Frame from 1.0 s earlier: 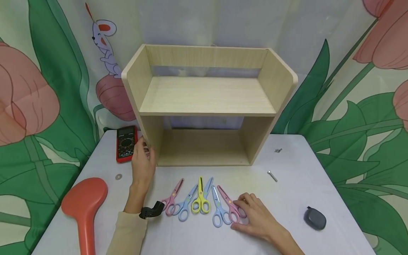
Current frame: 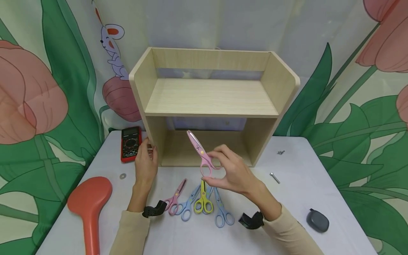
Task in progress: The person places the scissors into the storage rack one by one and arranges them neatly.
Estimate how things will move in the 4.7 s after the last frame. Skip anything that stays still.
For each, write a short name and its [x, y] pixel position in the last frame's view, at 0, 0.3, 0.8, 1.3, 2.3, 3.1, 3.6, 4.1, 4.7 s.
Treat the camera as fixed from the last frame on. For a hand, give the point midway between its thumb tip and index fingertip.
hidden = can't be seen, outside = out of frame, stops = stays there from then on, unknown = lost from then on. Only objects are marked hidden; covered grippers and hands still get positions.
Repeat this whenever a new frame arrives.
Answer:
pink scissors: [203, 154] [184, 118] [162, 100] [159, 101] stops
yellow scissors: [203, 199] [203, 199] [203, 199] [203, 199] [203, 198] [204, 193] [195, 151] [185, 106] [179, 101]
right hand: [206, 169] [185, 130] [161, 109] [158, 107] [202, 194] [206, 202] [197, 163] [185, 112] [180, 104]

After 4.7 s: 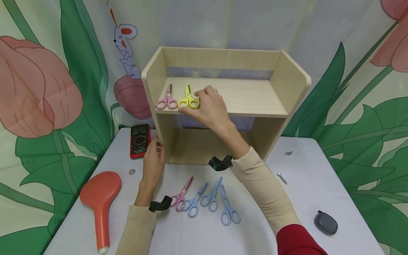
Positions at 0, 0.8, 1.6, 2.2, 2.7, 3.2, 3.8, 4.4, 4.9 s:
pink scissors: [182, 195] [182, 195] [186, 186] [190, 176] [212, 124] [213, 100] [209, 98] stops
right hand: [189, 103] [187, 182] [192, 197] [198, 187] [217, 135] [221, 109] [218, 103] [206, 170] [199, 206]

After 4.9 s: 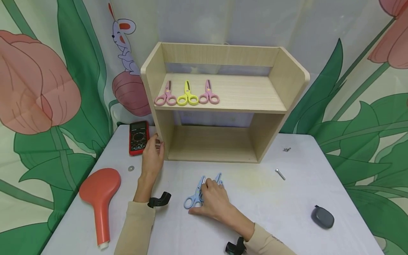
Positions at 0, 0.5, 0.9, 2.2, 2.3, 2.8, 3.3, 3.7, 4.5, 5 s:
light blue scissors: [196, 196] [196, 188] [195, 184] [229, 96] stops
light blue scissors: [217, 180] [217, 180] [217, 180] [217, 180] [217, 180] [217, 180] [217, 180] [216, 192] [216, 170] [251, 109]
right hand: [199, 202] [204, 194] [204, 193] [237, 102] [237, 102] [236, 128] [222, 180] [215, 201] [217, 179] [250, 116]

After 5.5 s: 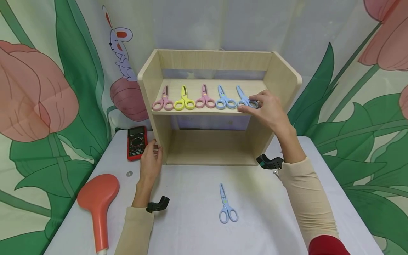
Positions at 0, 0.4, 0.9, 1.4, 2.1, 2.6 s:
light blue scissors: [226, 206] [226, 206] [226, 206] [226, 203] [232, 177] [269, 116]
right hand: [246, 104] [252, 107] [236, 171] [227, 212] [234, 188] [269, 122]

